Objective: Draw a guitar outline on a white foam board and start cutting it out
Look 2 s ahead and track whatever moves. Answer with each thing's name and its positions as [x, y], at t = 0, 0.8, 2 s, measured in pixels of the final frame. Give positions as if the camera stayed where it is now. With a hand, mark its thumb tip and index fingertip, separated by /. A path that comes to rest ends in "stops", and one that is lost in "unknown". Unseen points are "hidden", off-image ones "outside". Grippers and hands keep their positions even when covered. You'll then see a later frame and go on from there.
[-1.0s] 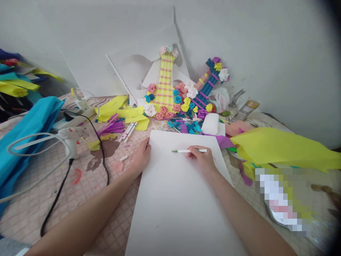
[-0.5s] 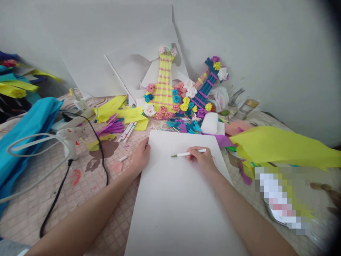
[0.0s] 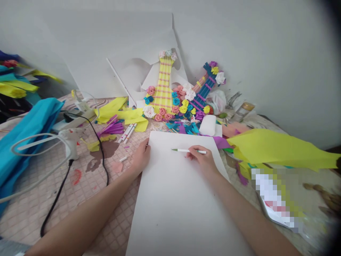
white pen with green tip: [189, 151] [188, 154] outside
left hand: [148, 147]/[152, 139] [148, 147]/[152, 139] [210, 176]/[224, 184]
right hand: [190, 149]/[189, 151] [189, 153]/[188, 156] [322, 177]/[326, 182]

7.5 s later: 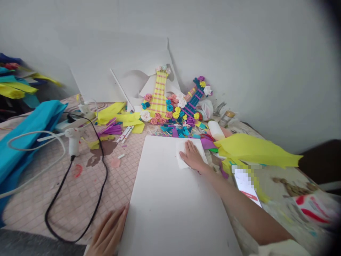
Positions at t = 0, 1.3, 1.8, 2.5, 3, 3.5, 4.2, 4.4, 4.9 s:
white paper tissue: [184, 155] [191, 147] [166, 159] [152, 143] [141, 217] [146, 215] [154, 204] [177, 159] [151, 245]
right hand: [180, 153]/[185, 144] [182, 148]/[186, 140] [159, 163]/[160, 151] [146, 146]/[149, 136] [137, 228]/[134, 198] [143, 206]/[141, 183] [150, 200]/[149, 179] [171, 163]/[174, 152] [154, 247]/[149, 214]

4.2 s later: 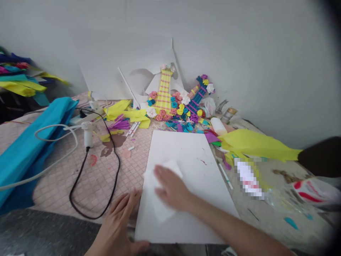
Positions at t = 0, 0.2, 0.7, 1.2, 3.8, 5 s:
white foam board: [182, 173] [182, 173] [182, 173] [182, 173] [180, 149] [175, 170]
white paper tissue: [163, 189] [183, 151] [164, 221] [199, 159] [261, 173] [174, 181]
left hand: [145, 241]/[136, 192] [145, 239]/[139, 191] [143, 237]/[145, 196] [143, 236]/[146, 198] [134, 203]/[146, 198] [132, 234]/[132, 207]
right hand: [160, 186]/[158, 168] [177, 154]/[179, 145] [166, 223]/[160, 196] [196, 158]/[196, 148] [243, 165]/[248, 154] [173, 180]/[176, 164]

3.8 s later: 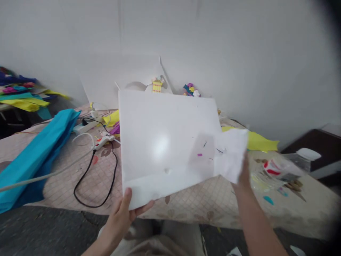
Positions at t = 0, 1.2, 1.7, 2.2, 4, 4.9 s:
white foam board: [169, 144] [162, 158] stops
white paper tissue: [231, 154] [167, 173] [152, 174] [189, 149] [187, 133] [139, 148]
left hand: [131, 184]/[141, 183] [131, 218]/[130, 193] [131, 215]/[125, 189] [130, 216]/[126, 193] [131, 210]/[124, 189] [133, 208]/[125, 190]
right hand: [218, 150]/[222, 141] [165, 172]/[168, 159] [155, 170]/[152, 165] [193, 148]/[193, 143] [185, 134]/[186, 130] [137, 148]/[135, 142]

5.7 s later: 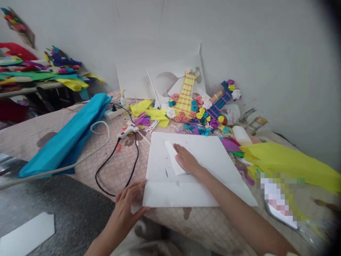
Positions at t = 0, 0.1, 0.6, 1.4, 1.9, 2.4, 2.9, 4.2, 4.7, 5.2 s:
white paper tissue: [175, 158] [169, 159] [172, 161] [185, 163] [188, 169] [148, 195] [172, 153] [150, 166] [157, 168] [161, 130]
left hand: [146, 207]/[143, 186] [146, 207]/[142, 186] [145, 204]/[142, 184] [143, 205]/[142, 185] [144, 204]/[141, 186] [140, 203]/[141, 207] [141, 202]/[142, 205] [141, 203]/[146, 198] [140, 200]/[149, 195] [142, 200]/[150, 193]
right hand: [176, 155]/[172, 147] [171, 157]/[167, 148] [175, 156]/[169, 161] [191, 164]/[184, 162] [193, 170]/[184, 167] [153, 195]/[147, 196] [182, 154]/[168, 155] [155, 167]/[150, 169] [165, 164]/[157, 168] [165, 132]/[161, 134]

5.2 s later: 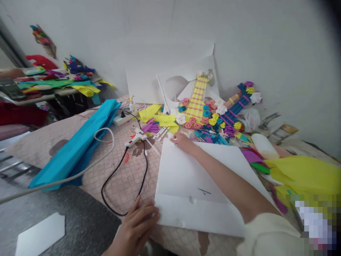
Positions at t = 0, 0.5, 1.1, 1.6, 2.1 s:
white paper tissue: [170, 138] [162, 191] [163, 145] [180, 138] [225, 182]
right hand: [175, 141]/[171, 143] [170, 190]/[162, 194] [168, 147]/[163, 148] [186, 142]/[179, 141] [233, 188]/[224, 187]

